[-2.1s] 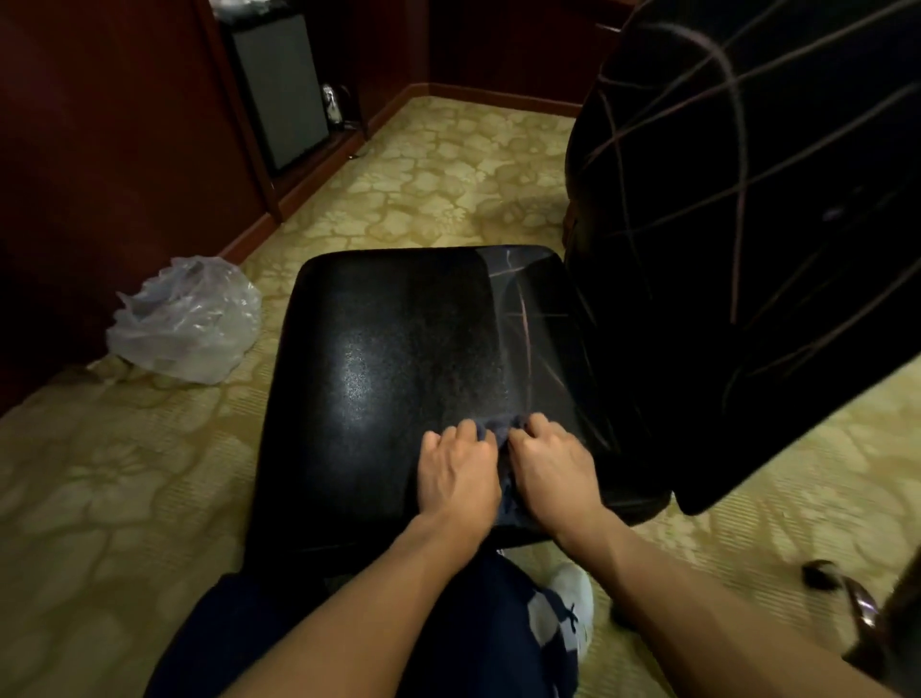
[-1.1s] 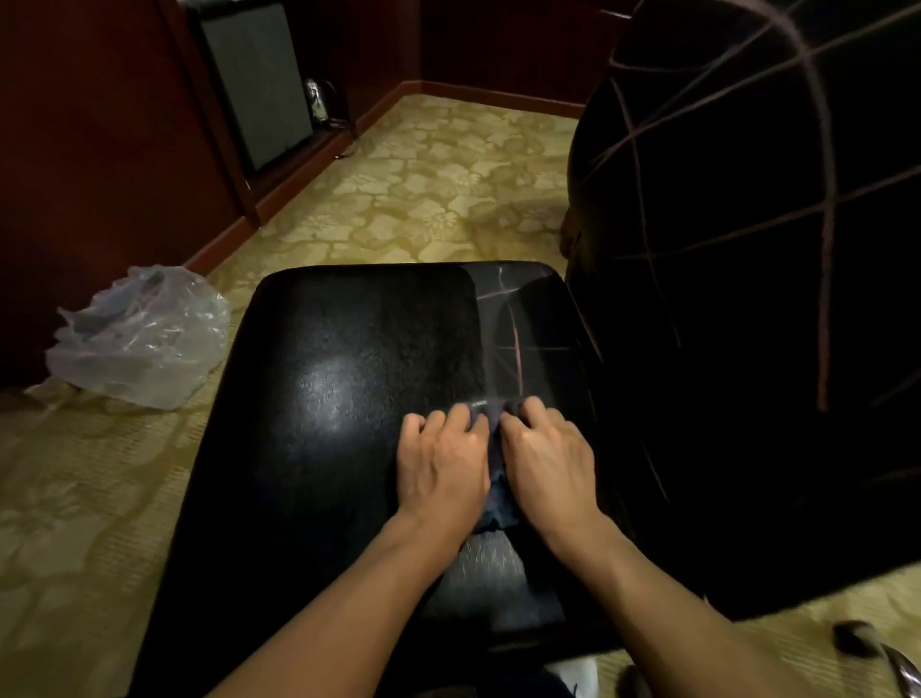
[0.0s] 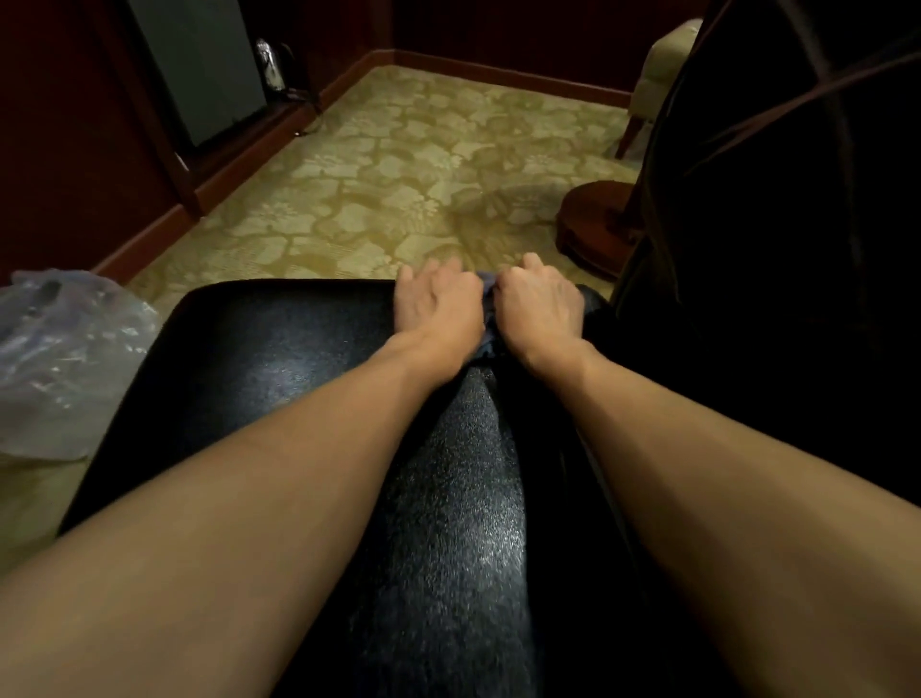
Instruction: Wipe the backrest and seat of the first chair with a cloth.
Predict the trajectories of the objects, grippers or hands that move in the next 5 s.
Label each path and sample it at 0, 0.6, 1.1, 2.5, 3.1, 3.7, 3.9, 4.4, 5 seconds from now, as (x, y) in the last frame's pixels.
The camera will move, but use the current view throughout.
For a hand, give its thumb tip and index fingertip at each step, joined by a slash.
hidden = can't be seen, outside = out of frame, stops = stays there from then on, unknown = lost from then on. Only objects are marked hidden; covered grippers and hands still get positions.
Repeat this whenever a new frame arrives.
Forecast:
blue-gray cloth: (488, 314) (559, 610) outside outside outside outside outside (733, 684) outside
black swivel chair with chalk marks: (633, 374) (633, 374) (633, 374) (633, 374) (633, 374) (633, 374) (633, 374) (640, 414) (635, 433)
left hand: (474, 297)/(464, 291) (554, 624)/(543, 555) outside outside outside outside outside (695, 667)/(696, 603) outside
right hand: (508, 279)/(507, 282) (594, 597)/(581, 580) outside outside outside outside outside (744, 634)/(739, 604) outside

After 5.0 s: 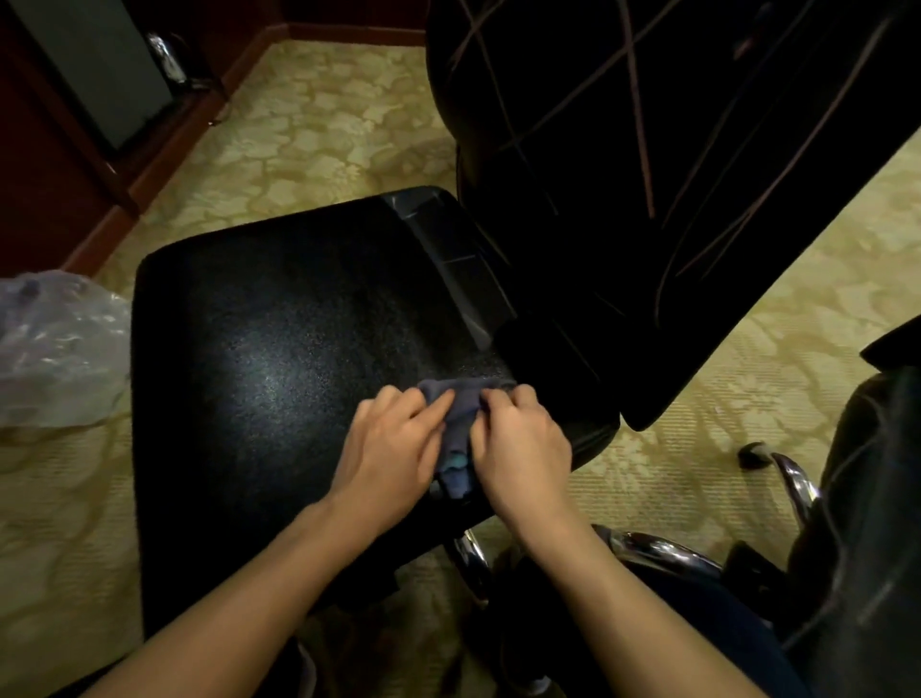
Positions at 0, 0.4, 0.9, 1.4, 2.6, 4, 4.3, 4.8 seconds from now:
blue-gray cloth: (458, 429) (495, 403) (477, 285) (428, 291) (438, 310) (289, 321) (289, 275) (238, 312)
black swivel chair with chalk marks: (518, 295) (507, 272) (467, 227) (430, 235) (369, 223) (291, 250) (299, 230) (271, 255)
left hand: (440, 425)/(444, 398) (483, 400)/(479, 378) (465, 256)/(472, 244) (415, 271)/(424, 256) (421, 321)/(417, 314) (263, 298)/(271, 275) (260, 245)/(271, 243) (229, 314)/(220, 290)
right hand: (476, 409)/(482, 396) (507, 370)/(503, 357) (492, 257)/(496, 253) (445, 269)/(449, 267) (439, 292)/(437, 279) (294, 288)/(307, 292) (290, 240)/(301, 245) (238, 293)/(247, 291)

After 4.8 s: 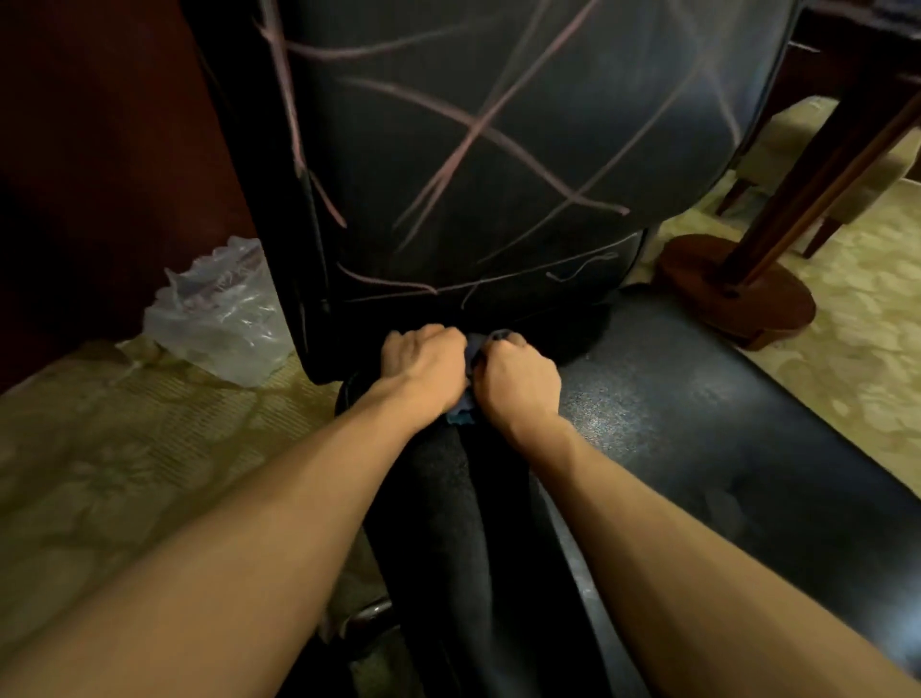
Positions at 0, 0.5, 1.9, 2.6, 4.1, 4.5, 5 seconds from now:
blue-gray cloth: (471, 374) (435, 474) (382, 600) (400, 584) (487, 378) (651, 345) (645, 359)
black swivel chair with chalk marks: (497, 314) (445, 366) (427, 415) (437, 381) (507, 292) (530, 303) (576, 294)
left hand: (464, 374)/(459, 343) (414, 473)/(414, 448) (343, 609)/(335, 561) (351, 554)/(342, 519) (476, 336)/(468, 334) (643, 297)/(633, 288) (626, 331)/(629, 322)
right hand: (485, 359)/(486, 355) (448, 478)/(452, 456) (380, 543)/(383, 514) (357, 500)/(353, 482) (494, 320)/(485, 321) (657, 293)/(645, 295) (653, 325)/(658, 327)

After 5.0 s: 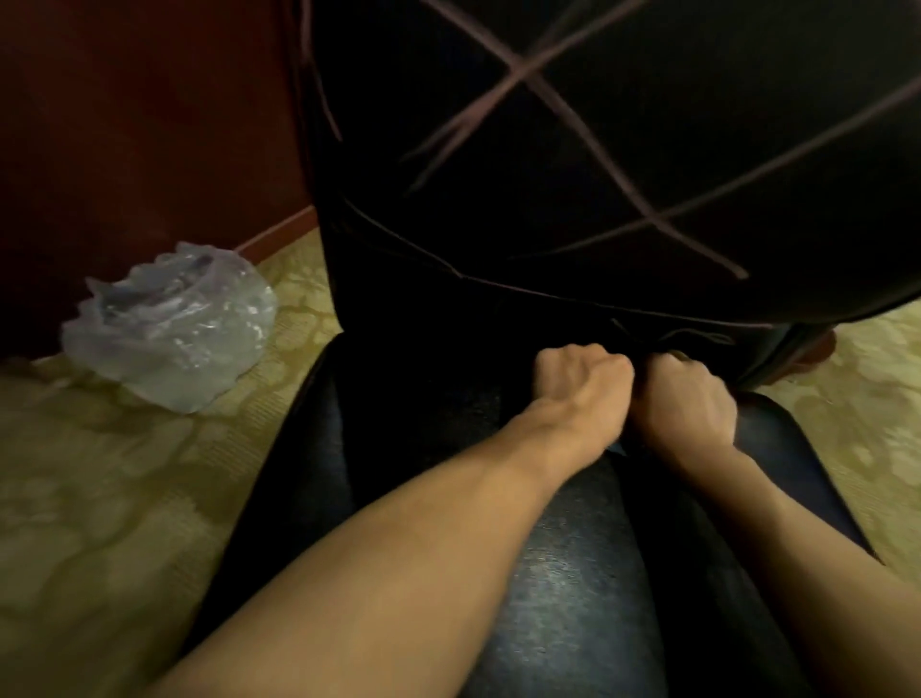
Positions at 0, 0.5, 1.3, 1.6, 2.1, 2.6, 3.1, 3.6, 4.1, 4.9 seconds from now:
blue-gray cloth: (627, 425) (283, 412) outside outside outside outside outside outside outside outside
black swivel chair with chalk marks: (547, 331) (487, 339) (291, 426) (257, 515) (223, 552) (157, 609) (238, 536) (232, 528) (265, 495) (296, 470)
left hand: (602, 389)/(607, 375) (258, 379)/(279, 377) outside outside outside outside outside outside outside outside
right hand: (639, 380)/(646, 381) (301, 353)/(310, 351) outside/(115, 690) outside outside outside outside outside outside outside

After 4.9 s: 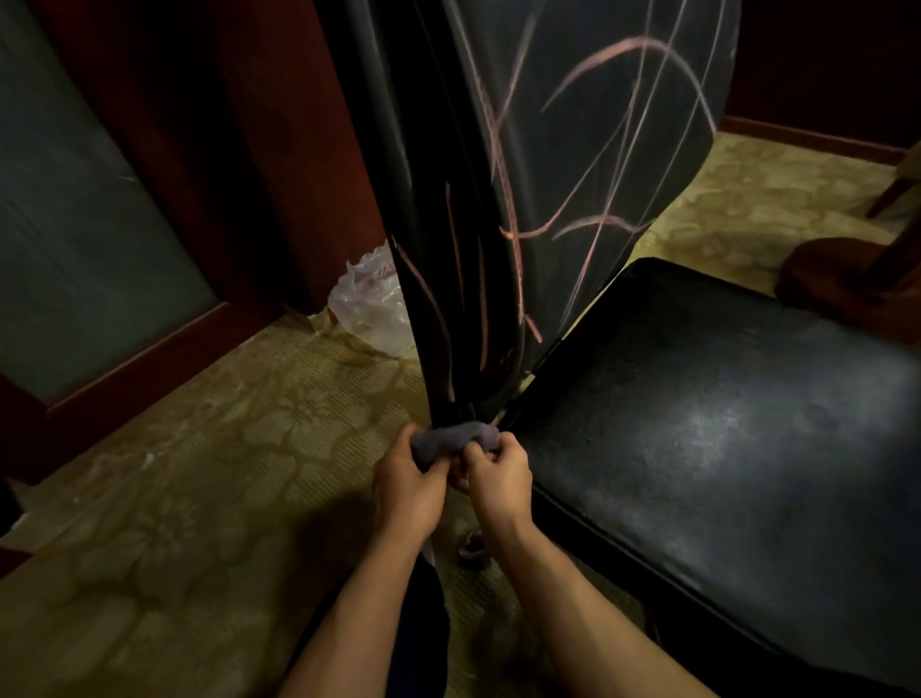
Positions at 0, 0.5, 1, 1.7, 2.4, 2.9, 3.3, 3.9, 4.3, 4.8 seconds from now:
blue-gray cloth: (452, 442) (446, 473) (479, 488) (466, 487) (480, 539) (491, 510) (486, 527) (469, 522) (470, 521) (461, 476)
black swivel chair with chalk marks: (583, 319) (578, 334) (587, 356) (577, 352) (605, 367) (632, 386) (619, 381) stops
left hand: (442, 456)/(432, 434) (442, 490)/(436, 467) (473, 510)/(463, 502) (464, 509)/(457, 509) (476, 553)/(458, 500) (486, 523)/(467, 499) (483, 542)/(454, 486) (467, 537)/(453, 491) (470, 540)/(466, 541) (469, 491)/(460, 484)
right hand: (467, 442)/(470, 442) (470, 476)/(476, 486) (504, 468)/(506, 485) (494, 472)/(492, 465) (519, 533)/(518, 555) (530, 510)/(527, 539) (517, 526)/(515, 538) (507, 509)/(503, 530) (504, 512)/(515, 523) (494, 466)/(520, 484)

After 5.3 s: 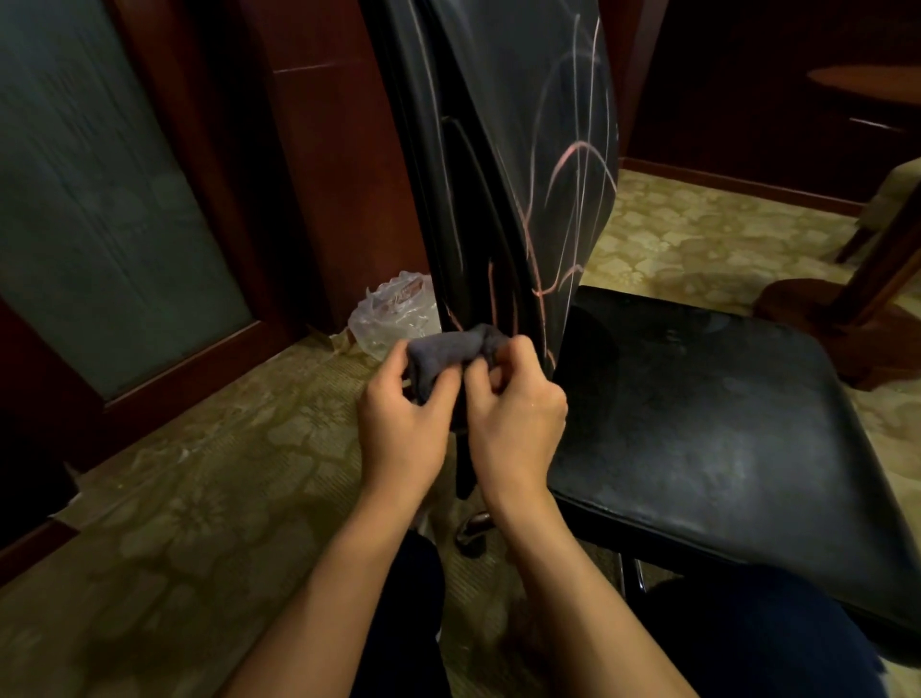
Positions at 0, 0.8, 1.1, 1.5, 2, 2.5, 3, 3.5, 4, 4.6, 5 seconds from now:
blue-gray cloth: (450, 357) (434, 323) (425, 323) (415, 256) (431, 341) (448, 154) (455, 239) (447, 251) (402, 6) (453, 217) (496, 331)
black swivel chair with chalk marks: (564, 338) (556, 318) (556, 299) (563, 279) (571, 297) (569, 393) (633, 285) (621, 277) (570, 280) (523, 343) (523, 343)
left hand: (452, 366)/(446, 357) (446, 333)/(437, 315) (440, 320)/(431, 312) (428, 268)/(427, 243) (442, 350)/(448, 325) (431, 79)/(436, 78) (474, 228)/(451, 217) (457, 238)/(430, 234) outside (421, 198)/(418, 194) (483, 310)/(482, 321)
right hand: (478, 357)/(488, 365) (458, 334)/(472, 328) (450, 300)/(465, 308) (449, 236)/(467, 253) (462, 309)/(483, 330) (514, 42)/(548, 104) (498, 197)/(535, 230) (485, 220)/(521, 232) outside (515, 187)/(543, 209) (513, 319)/(558, 317)

